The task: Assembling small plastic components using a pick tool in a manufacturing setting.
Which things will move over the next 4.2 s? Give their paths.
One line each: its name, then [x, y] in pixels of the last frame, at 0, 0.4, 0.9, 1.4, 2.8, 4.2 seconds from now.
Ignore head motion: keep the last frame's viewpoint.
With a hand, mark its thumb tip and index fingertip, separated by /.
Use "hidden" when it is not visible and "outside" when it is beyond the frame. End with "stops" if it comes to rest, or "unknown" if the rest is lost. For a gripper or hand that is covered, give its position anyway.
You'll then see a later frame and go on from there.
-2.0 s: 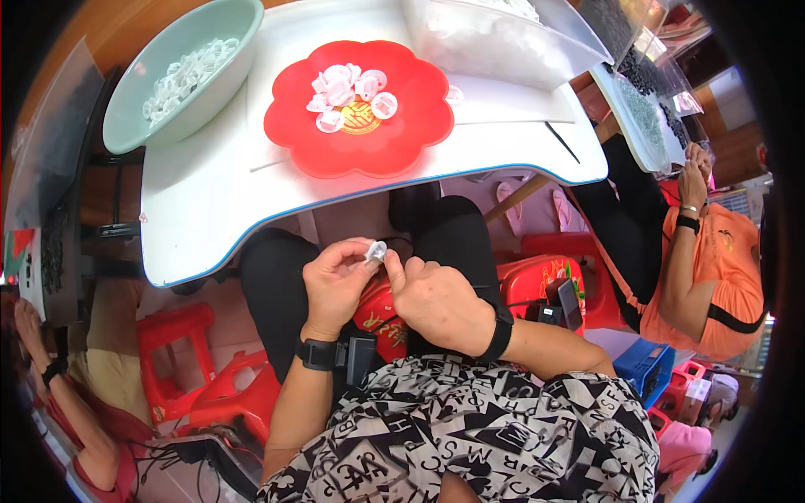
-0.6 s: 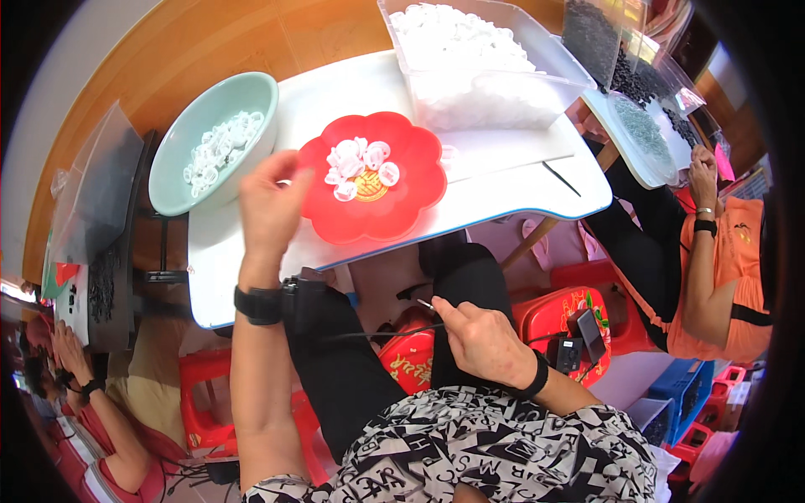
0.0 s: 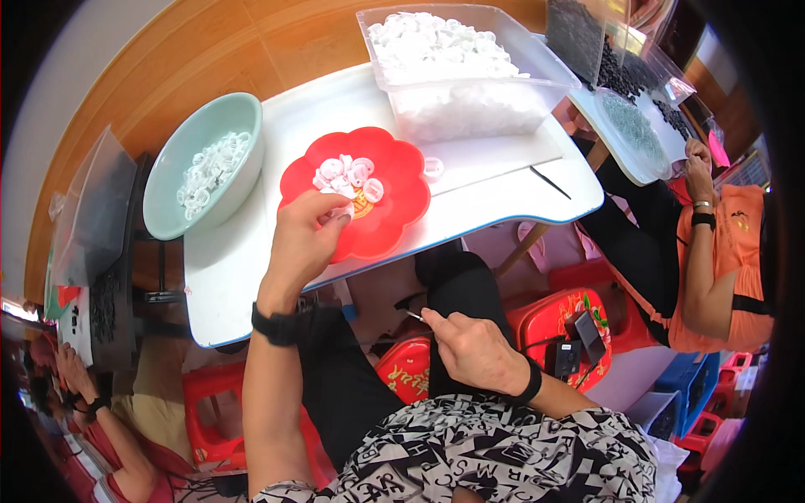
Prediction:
metal pick tool with purple handle: [416, 317] [424, 292] [412, 300] [399, 323] [400, 313] [399, 315]
small round white plastic part: [343, 211] [408, 314] [394, 311] [376, 307] [383, 308] [374, 301]
left hand: [344, 218]/[343, 205] [392, 321]/[402, 301] [391, 322]/[392, 297] [367, 312]/[373, 292] [375, 312]/[380, 294] [374, 311]/[369, 289]
right hand: [446, 341]/[431, 311] [422, 312]/[419, 303] [406, 316]/[407, 313] [411, 337]/[399, 307] [430, 335]/[410, 306] [411, 329]/[397, 311]

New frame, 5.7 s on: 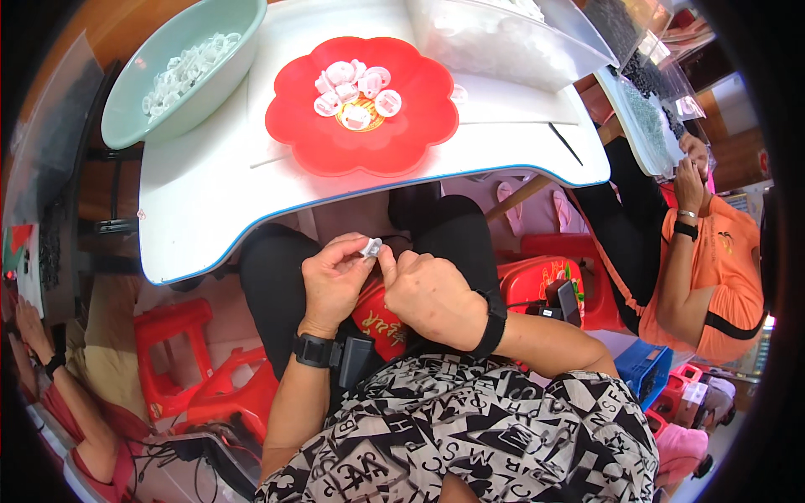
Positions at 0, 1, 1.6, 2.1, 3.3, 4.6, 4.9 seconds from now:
metal pick tool with purple handle: hidden [384, 262] [387, 264] [414, 266] [438, 238] [394, 265] [391, 261]
small round white plastic part: [356, 117] [356, 117] [356, 117] [356, 117] [416, 254] [375, 253] [375, 252]
left hand: [370, 259]/[368, 240] [374, 259]/[372, 228] [361, 261]/[354, 226] [171, 56]/[188, 63] [403, 259]/[407, 236] [364, 255]/[373, 237] [365, 258]/[372, 236]
right hand: [409, 287]/[395, 246] [422, 295]/[403, 254] [422, 296]/[405, 260] [447, 297]/[432, 261] [433, 258]/[430, 246] [417, 290]/[396, 244] [419, 286]/[394, 247]

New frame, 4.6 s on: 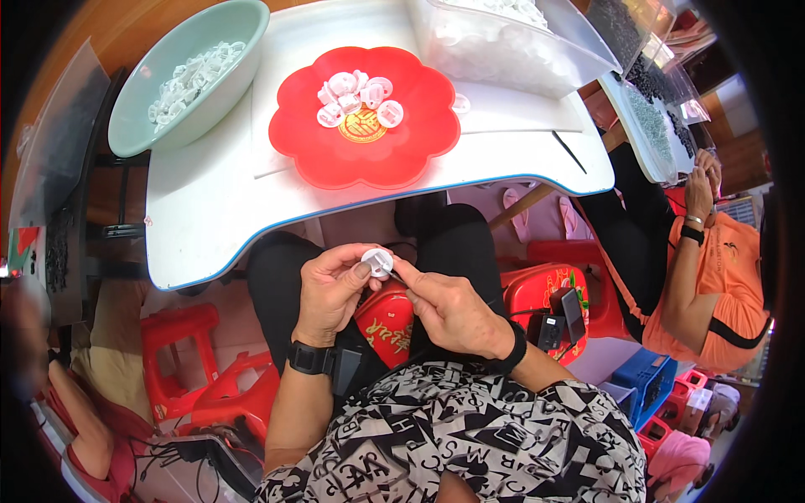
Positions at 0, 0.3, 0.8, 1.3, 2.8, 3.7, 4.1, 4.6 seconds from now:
small round white plastic part: [377, 263] [378, 262] [381, 258] [384, 259] [376, 246] [378, 258] stops
left hand: [366, 266]/[375, 248] [367, 269]/[374, 247] [372, 264]/[378, 247] [377, 265]/[380, 245] [377, 260]/[370, 237] [377, 269]/[376, 253] [381, 273]/[381, 255] [382, 274]/[384, 254]
right hand: [418, 300]/[398, 255] [420, 296]/[396, 258] [427, 287]/[406, 255] [431, 291]/[412, 256] [409, 283]/[395, 255] [411, 297]/[397, 257] [421, 304]/[403, 263] [425, 302]/[407, 261]

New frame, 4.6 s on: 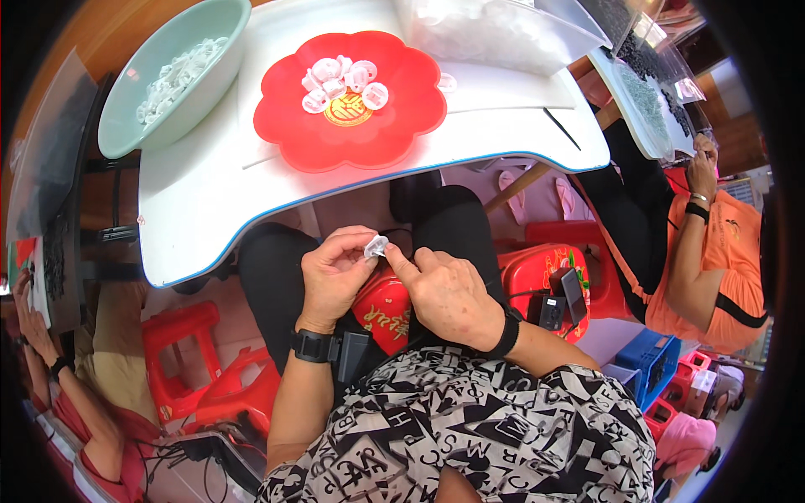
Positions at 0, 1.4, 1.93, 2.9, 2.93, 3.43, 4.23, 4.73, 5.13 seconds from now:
metal pick tool with purple handle: [382, 255] [393, 253] [392, 258] hidden hidden hidden [385, 260] [384, 259] [403, 241]
small round white plastic part: [375, 246] [361, 240] [372, 251] [379, 254] [379, 254] [372, 253] [367, 250] [371, 250] [271, 180]
left hand: [375, 258]/[376, 238] [363, 253]/[348, 229] [372, 265]/[363, 240] [375, 269]/[374, 248] [375, 269]/[373, 248] [368, 267]/[366, 245] [369, 265]/[359, 239] [371, 266]/[366, 242] [275, 191]/[262, 165]
right hand: [420, 285]/[400, 244] [424, 281]/[410, 247] [432, 289]/[412, 250] [433, 294]/[405, 253] [432, 294]/[404, 253] [422, 289]/[400, 247] [427, 285]/[402, 251] [427, 289]/[402, 246] [443, 270]/[420, 234]

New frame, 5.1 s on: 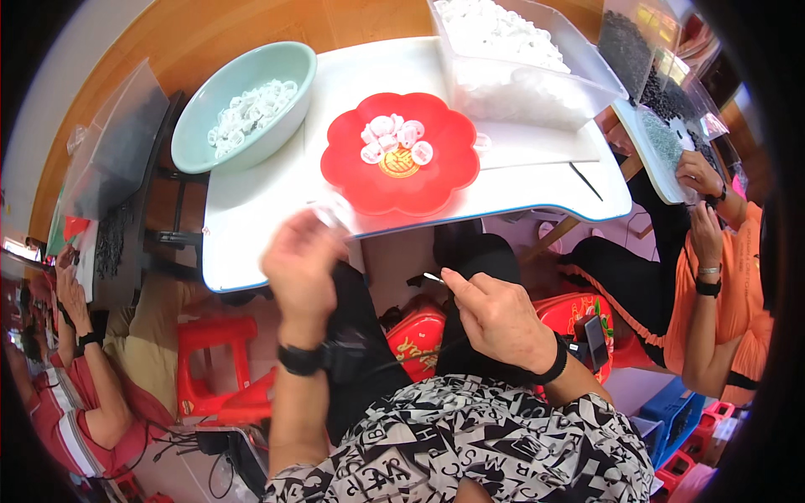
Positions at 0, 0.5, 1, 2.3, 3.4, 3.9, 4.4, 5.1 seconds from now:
metal pick tool with purple handle: [435, 278] [446, 291] [451, 290] [439, 279] [421, 303] [422, 294] [419, 293] [416, 289]
small round white plastic part: [421, 152] [421, 152] hidden [422, 294] [401, 293] [403, 291] [405, 291] [399, 280]
left hand: [333, 225]/[323, 203] [367, 154]/[368, 132] [406, 175]/[420, 165] [422, 305]/[422, 277] [398, 303]/[402, 280] unknown
right hand: [468, 306]/[450, 273] [475, 314]/[462, 287] [476, 315]/[464, 287] [430, 296]/[427, 292] [439, 324]/[419, 293] [450, 320]/[433, 289] [448, 322]/[430, 289] [432, 310]/[421, 286]

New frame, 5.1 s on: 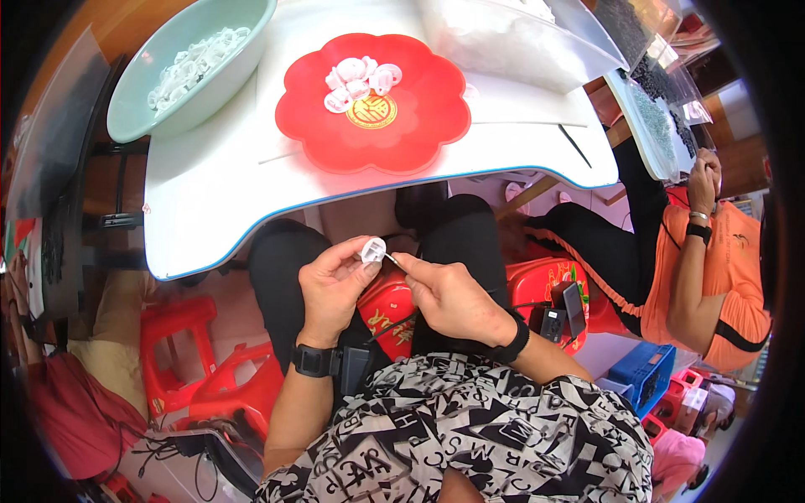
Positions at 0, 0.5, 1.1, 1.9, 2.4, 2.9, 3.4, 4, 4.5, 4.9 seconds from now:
metal pick tool with purple handle: [392, 259] [394, 266] [382, 258] [384, 258] [386, 257] [383, 260] [389, 257] [398, 259] [405, 262] [411, 263]
left hand: [376, 266]/[372, 241] [376, 263]/[369, 235] [377, 265]/[368, 241] [372, 261]/[366, 234] [374, 262]/[373, 236] [373, 267]/[375, 242] [376, 265]/[375, 240] [378, 268]/[382, 245] [382, 272]/[384, 249] [357, 264]/[347, 233]
right hand: [412, 283]/[398, 255] [403, 279]/[382, 258] [408, 291]/[392, 250] [421, 289]/[399, 252] [426, 291]/[399, 249] [422, 287]/[401, 249] [430, 289]/[404, 250] [418, 286]/[412, 262] [425, 284]/[418, 262] [445, 286]/[428, 258]

